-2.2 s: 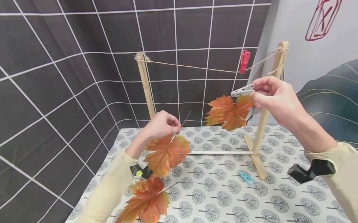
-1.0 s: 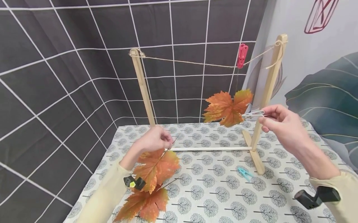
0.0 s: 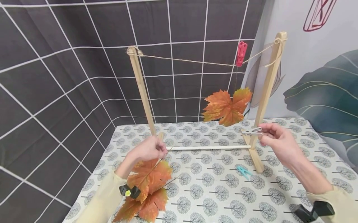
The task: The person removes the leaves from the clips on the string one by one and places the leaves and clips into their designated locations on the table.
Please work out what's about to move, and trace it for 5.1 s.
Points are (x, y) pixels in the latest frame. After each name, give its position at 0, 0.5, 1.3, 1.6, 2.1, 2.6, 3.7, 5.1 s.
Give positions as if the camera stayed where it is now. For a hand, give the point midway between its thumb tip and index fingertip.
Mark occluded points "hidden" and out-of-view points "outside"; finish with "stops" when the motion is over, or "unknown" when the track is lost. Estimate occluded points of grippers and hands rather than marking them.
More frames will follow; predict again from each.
white clothespin: (252, 131) (255, 139) (252, 154) (251, 157) (248, 163) (247, 169) (244, 175) (245, 181)
orange maple leaf: (151, 177) (149, 183) (149, 188) (149, 189) (149, 191) (148, 193) (149, 195) (150, 197)
left hand: (165, 158) (165, 165) (165, 171) (165, 173) (164, 175) (165, 177) (164, 179) (167, 183)
right hand: (262, 134) (263, 141) (261, 157) (259, 160) (257, 166) (256, 171) (252, 181) (253, 185)

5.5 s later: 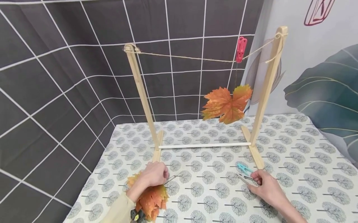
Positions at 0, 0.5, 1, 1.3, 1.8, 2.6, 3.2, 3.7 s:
left hand: (167, 183) (167, 183) (169, 183) (173, 176) (182, 152) (204, 110) (217, 93) (223, 85)
right hand: (252, 184) (252, 185) (252, 184) (253, 183) (257, 165) (260, 122) (262, 90) (262, 56)

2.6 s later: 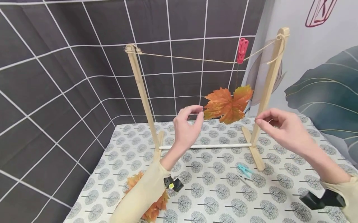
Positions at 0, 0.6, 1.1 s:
left hand: (205, 111) (217, 94) (224, 86)
right hand: (261, 123) (263, 91) (263, 57)

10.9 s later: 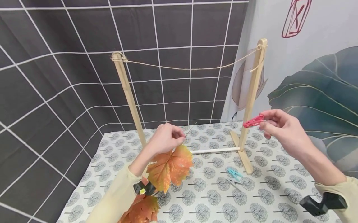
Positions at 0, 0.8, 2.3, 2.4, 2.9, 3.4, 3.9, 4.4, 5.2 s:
red clothespin: (254, 121) (256, 133) (254, 149) (253, 150) (251, 158) (250, 164) (249, 170) (248, 175) (249, 179)
orange maple leaf: (170, 167) (155, 180) (144, 193) (144, 193) (141, 197) (140, 200) (140, 203) (140, 206) (140, 209)
left hand: (187, 140) (173, 153) (162, 166) (162, 167) (158, 172) (156, 177) (157, 181) (159, 184) (158, 187)
right hand: (263, 122) (264, 131) (262, 151) (261, 153) (259, 162) (257, 167) (257, 174) (257, 180) (256, 184)

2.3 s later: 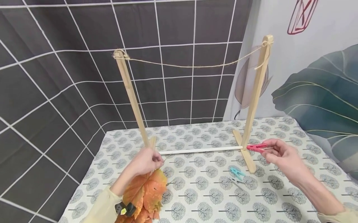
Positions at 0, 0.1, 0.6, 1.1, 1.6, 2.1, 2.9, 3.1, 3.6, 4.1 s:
red clothespin: (257, 148) (257, 149) (254, 157) (253, 163) (252, 170) (251, 174) (252, 179) (252, 179) (252, 181) (252, 183)
orange maple leaf: (147, 191) (146, 191) (143, 195) (142, 198) (142, 201) (142, 204) stops
left hand: (164, 165) (164, 166) (160, 170) (158, 175) (159, 179) (161, 183) (160, 185) stops
right hand: (266, 151) (265, 152) (262, 161) (260, 167) (260, 173) (260, 179) (259, 183) (259, 183) (259, 185) (260, 188)

